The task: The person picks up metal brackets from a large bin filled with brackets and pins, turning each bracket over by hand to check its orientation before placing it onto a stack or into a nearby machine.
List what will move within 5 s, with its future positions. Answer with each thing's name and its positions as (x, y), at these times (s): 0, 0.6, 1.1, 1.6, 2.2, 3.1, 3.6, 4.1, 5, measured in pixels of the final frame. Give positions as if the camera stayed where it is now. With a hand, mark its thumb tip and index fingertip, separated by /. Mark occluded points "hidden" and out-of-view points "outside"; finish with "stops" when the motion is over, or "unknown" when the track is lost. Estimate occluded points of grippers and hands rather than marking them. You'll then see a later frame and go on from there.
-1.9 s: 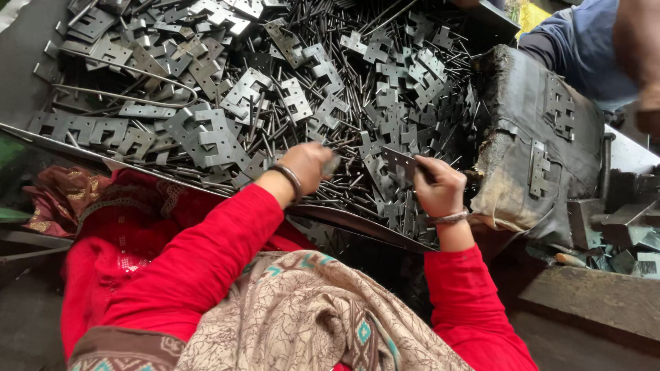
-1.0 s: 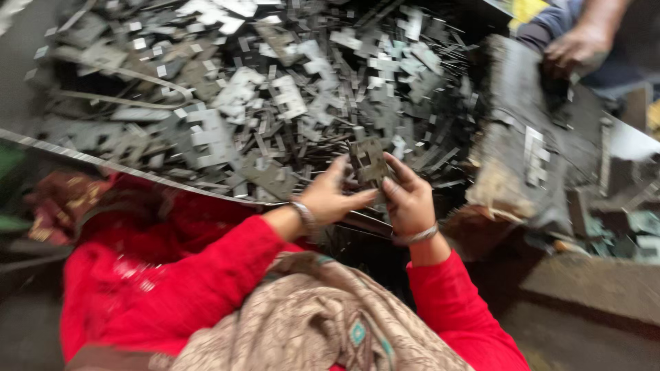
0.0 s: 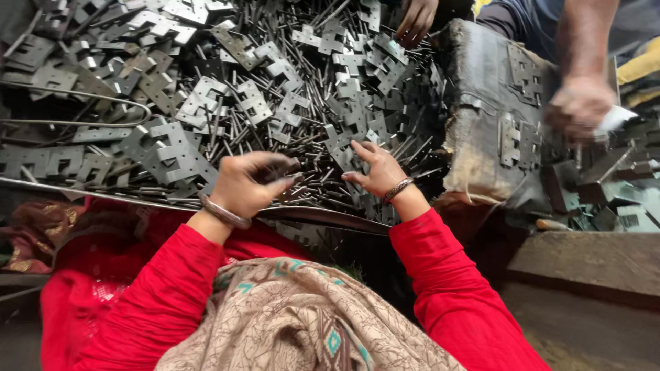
notched steel hinge bracket: (274, 171) (312, 151) (226, 130) (307, 173) (526, 120) (522, 134) hidden hidden hidden
notched steel hinge bracket: (353, 157) (359, 158) (394, 156) (314, 175) (532, 126) (530, 137) hidden hidden hidden
notched steel hinge bracket: hidden hidden hidden hidden (264, 154) (298, 180) (245, 153) (275, 171) (518, 148)
notched steel hinge bracket: hidden hidden hidden hidden hidden (380, 146) (384, 164) (283, 187) (529, 151)
left hand: (283, 180)/(284, 162) (314, 151)/(313, 143) (221, 109)/(236, 111) (306, 167)/(305, 168) (271, 183)/(242, 156) (296, 177)/(302, 167) (277, 145)/(280, 139) (311, 155)/(309, 157) (231, 141)/(228, 137)
right hand: (344, 177)/(353, 142) (366, 158)/(356, 139) (404, 145)/(402, 140) (322, 198)/(314, 168) (524, 143)/(542, 112) (395, 148)/(405, 131) (402, 176)/(401, 152) (316, 193)/(314, 161) (401, 141)/(415, 123)

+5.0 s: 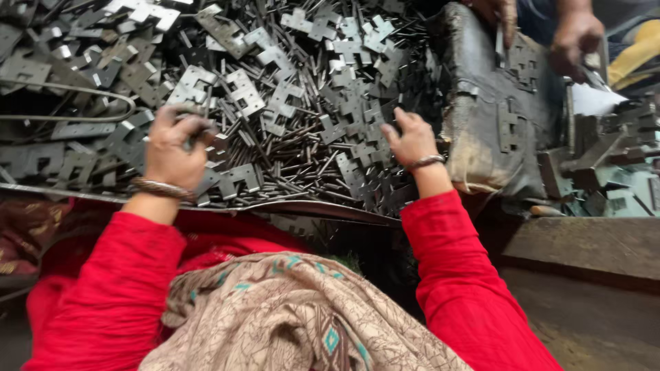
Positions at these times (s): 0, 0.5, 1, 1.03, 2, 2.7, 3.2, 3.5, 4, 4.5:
notched steel hinge bracket: (196, 132) (249, 122) (264, 145) (262, 146) (271, 180) (517, 99) (509, 130) stops
notched steel hinge bracket: hidden (368, 139) (364, 155) (369, 155) (272, 193) (528, 96) (521, 133) stops
notched steel hinge bracket: hidden hidden hidden hidden hidden (166, 131) (186, 143) (151, 126) (291, 139) (300, 151)
notched steel hinge bracket: hidden hidden hidden hidden hidden hidden hidden (327, 134) (377, 132) (375, 150)
left hand: (209, 135)/(207, 131) (262, 132)/(268, 109) (253, 142)/(253, 137) (251, 141)/(252, 134) (265, 139)/(297, 156) (190, 172)/(167, 155) (200, 134)/(197, 128) (152, 96)/(174, 90) (287, 141)/(287, 135) (295, 148)/(293, 144)
right hand: (387, 128)/(400, 110) (364, 145)/(373, 125) (388, 137)/(390, 132) (393, 135)/(393, 132) (301, 208)/(280, 181) (509, 119)/(533, 94) (376, 130)/(372, 97) (334, 139)/(312, 123) (397, 123)/(392, 99) (385, 133)/(379, 129)

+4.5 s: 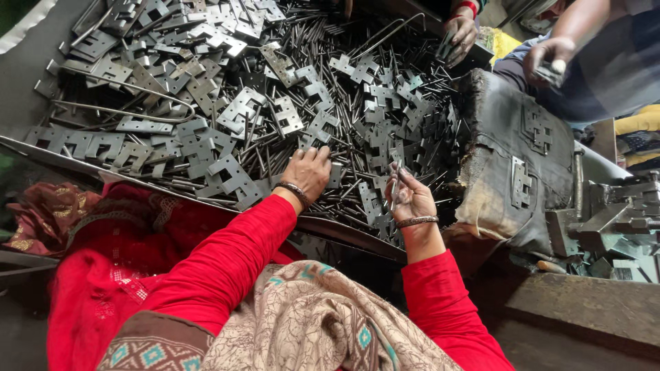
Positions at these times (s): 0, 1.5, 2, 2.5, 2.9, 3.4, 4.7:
notched steel hinge bracket: (332, 173) (339, 186) (505, 161) (490, 226) (490, 226) hidden hidden
notched steel hinge bracket: (396, 183) (364, 175) (512, 163) (503, 227) (503, 227) hidden hidden
left hand: (322, 172)/(320, 168) (309, 182)/(320, 170) (225, 183)/(288, 121) (297, 322)/(305, 219) outside/(292, 242) (306, 315)/(330, 254) (261, 360)/(261, 234)
right hand: (404, 171)/(400, 167) (371, 185)/(368, 162) (492, 161)/(506, 143) (325, 246)/(298, 218) (315, 240)/(304, 237) (299, 216)/(283, 211) (289, 241)/(272, 232)

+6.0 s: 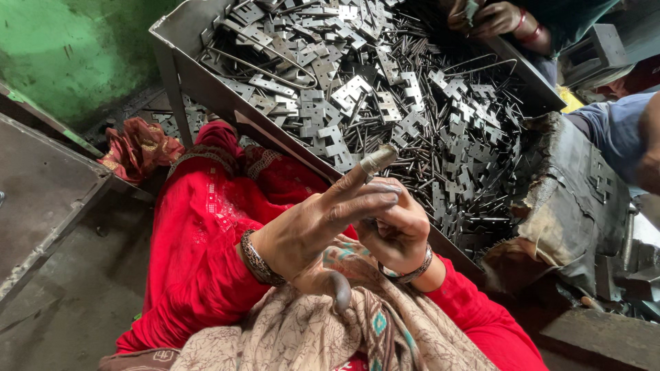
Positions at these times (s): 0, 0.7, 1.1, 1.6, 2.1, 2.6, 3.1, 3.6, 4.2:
notched steel hinge bracket: (388, 106) (388, 106) (388, 106) (388, 106) (385, 120) (348, 124) (388, 167) (388, 184) (618, 248)
notched steel hinge bracket: hidden hidden hidden hidden (434, 212) (449, 210) (455, 200) (394, 199) (627, 256)
left hand: (339, 311)/(380, 196) (360, 254)/(365, 164) (347, 160)/(351, 126) (369, 162)/(366, 133) (353, 131)/(351, 130) (314, 117)/(324, 113) (372, 173)/(373, 147) (384, 172)/(384, 182) (300, 182)/(288, 155)
right hand: (358, 225)/(355, 210) (436, 181)/(434, 176) (528, 239)/(524, 236) (493, 264)/(499, 262) (426, 223)/(424, 201) (461, 208)/(464, 201) (448, 223)/(454, 200) (395, 221)/(399, 190) (593, 268)/(616, 250)

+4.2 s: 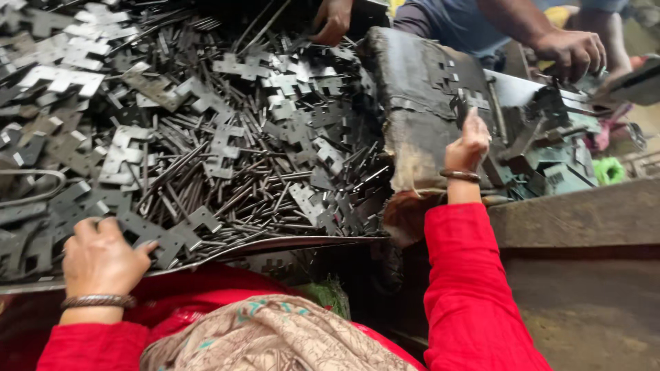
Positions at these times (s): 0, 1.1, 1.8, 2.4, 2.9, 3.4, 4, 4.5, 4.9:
notched steel hinge bracket: (467, 106) (430, 141) (430, 141) hidden hidden hidden hidden hidden hidden
notched steel hinge bracket: (477, 107) (439, 142) (439, 142) hidden hidden hidden hidden hidden hidden
notched steel hinge bracket: (103, 211) (215, 218) (208, 220) (215, 232) (457, 112) (426, 152) (426, 152) (426, 152) hidden
notched steel hinge bracket: hidden (286, 206) (311, 188) (216, 239) (464, 114) (433, 153) (433, 153) (433, 153) hidden
notched steel hinge bracket: (133, 263) (133, 263) (133, 263) (133, 263) (168, 236) (163, 225) (158, 225) (160, 217) (63, 230)
notched steel hinge bracket: hidden hidden hidden hidden hidden hidden (315, 154) (308, 172) (314, 165)
left hand: (152, 245)/(111, 230) (228, 219)/(219, 208) (219, 218)/(220, 214) (227, 205)/(249, 201) (195, 250)/(174, 223) (189, 228)/(181, 214) (165, 225)/(160, 221) (170, 224)/(164, 223) (82, 201)/(83, 191)
right hand: (462, 131)/(468, 106) (291, 219)/(289, 188) (341, 166)/(334, 162) (260, 240)/(235, 197) (458, 135)/(469, 103) (265, 157)/(220, 139) (314, 170)/(315, 137) (317, 169)/(313, 162) (331, 168)/(338, 141)

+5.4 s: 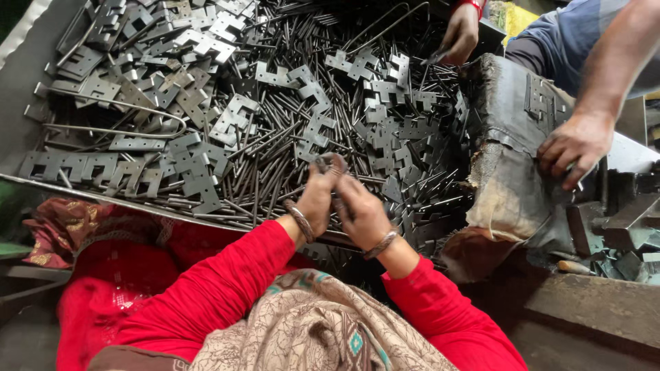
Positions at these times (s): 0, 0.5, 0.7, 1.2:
notched steel hinge bracket: (330, 167) (533, 173) (519, 181) (519, 181)
notched steel hinge bracket: (337, 180) (544, 176) (530, 185) (530, 185)
notched steel hinge bracket: (315, 134) (322, 126) (318, 126) (289, 117)
left hand: (334, 155)/(342, 164) (329, 145)/(301, 121) (324, 145)/(325, 127) (296, 128)/(304, 121)
right hand: (343, 200)/(336, 174) (535, 190)/(557, 164) (465, 167)/(465, 149) (390, 161)/(391, 153)

